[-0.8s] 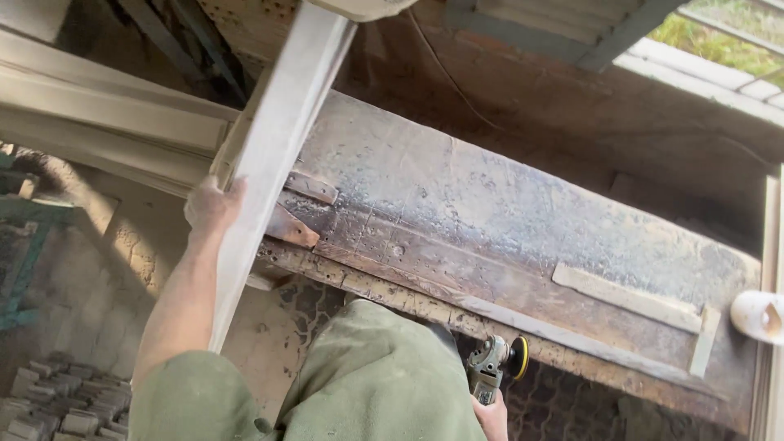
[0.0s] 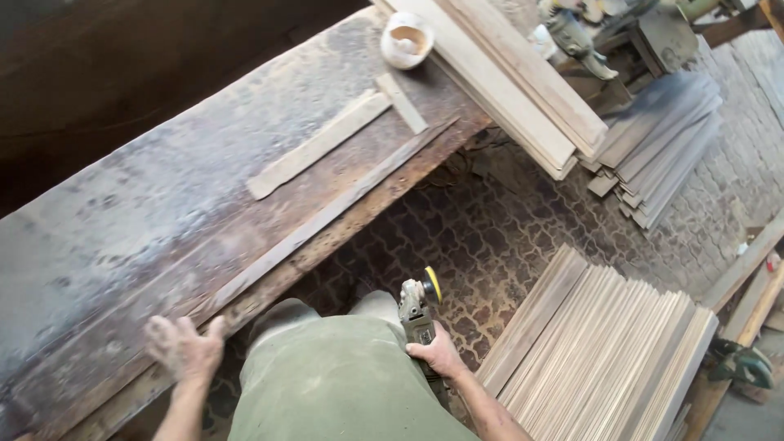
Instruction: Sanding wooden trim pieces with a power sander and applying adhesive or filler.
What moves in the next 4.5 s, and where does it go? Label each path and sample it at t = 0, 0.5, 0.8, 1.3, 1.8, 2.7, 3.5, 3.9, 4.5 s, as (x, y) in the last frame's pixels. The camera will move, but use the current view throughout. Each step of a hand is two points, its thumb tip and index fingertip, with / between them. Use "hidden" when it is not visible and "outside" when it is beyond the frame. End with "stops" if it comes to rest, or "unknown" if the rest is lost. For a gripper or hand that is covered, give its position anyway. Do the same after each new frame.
power sander with yellow-edged disc: (418, 312) (481, 200) (469, 120) (491, 89) stops
grooved wooden trim plank: (524, 67) (524, 67) (524, 67) (524, 67) (517, 29) (311, 208) (313, 279) (293, 239) (288, 257)
left hand: (215, 318)/(183, 328) (269, 279)/(230, 299) (272, 291)/(231, 314) (345, 278)/(326, 304) (432, 264)/(410, 290) (420, 180)/(409, 199) (324, 262)/(302, 279) (301, 214)/(297, 223) (295, 210)/(299, 205)
right hand: (409, 348)/(415, 326) (471, 230)/(480, 217) (462, 155)/(483, 137) (499, 105)/(505, 91) (549, 75)/(565, 39) (478, 211)/(473, 169) (451, 175)/(447, 167) (429, 130)/(419, 106) (412, 132)/(403, 115)

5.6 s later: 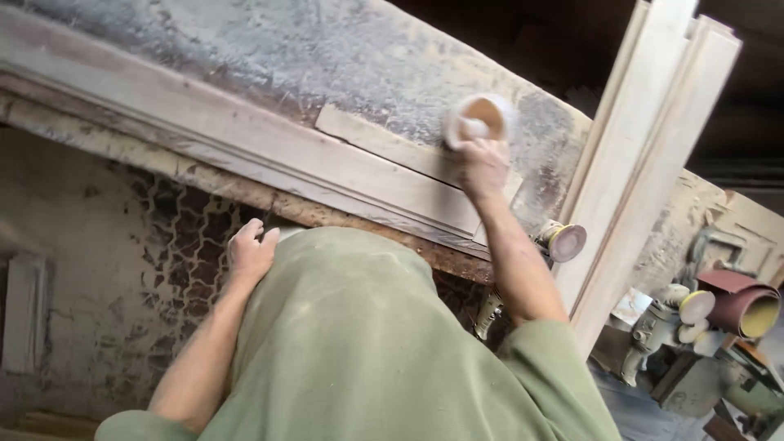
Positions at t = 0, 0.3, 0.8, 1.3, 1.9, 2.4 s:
white tub of brown filler: (480, 125) (449, 124) (440, 134) stops
small white glue bottle: (474, 129) (441, 130) (436, 143) (328, 223) (153, 181) (38, 138)
left hand: (279, 234)/(267, 228) (295, 221)/(286, 216) (341, 204)/(331, 190) (354, 235)/(344, 221) (189, 182)/(173, 173) (84, 138)/(67, 135)
right hand: (462, 150)/(462, 153) (442, 141)/(439, 126) (443, 141)/(445, 136) (343, 216)/(341, 212) (410, 145)/(416, 147) (257, 149)/(251, 146)

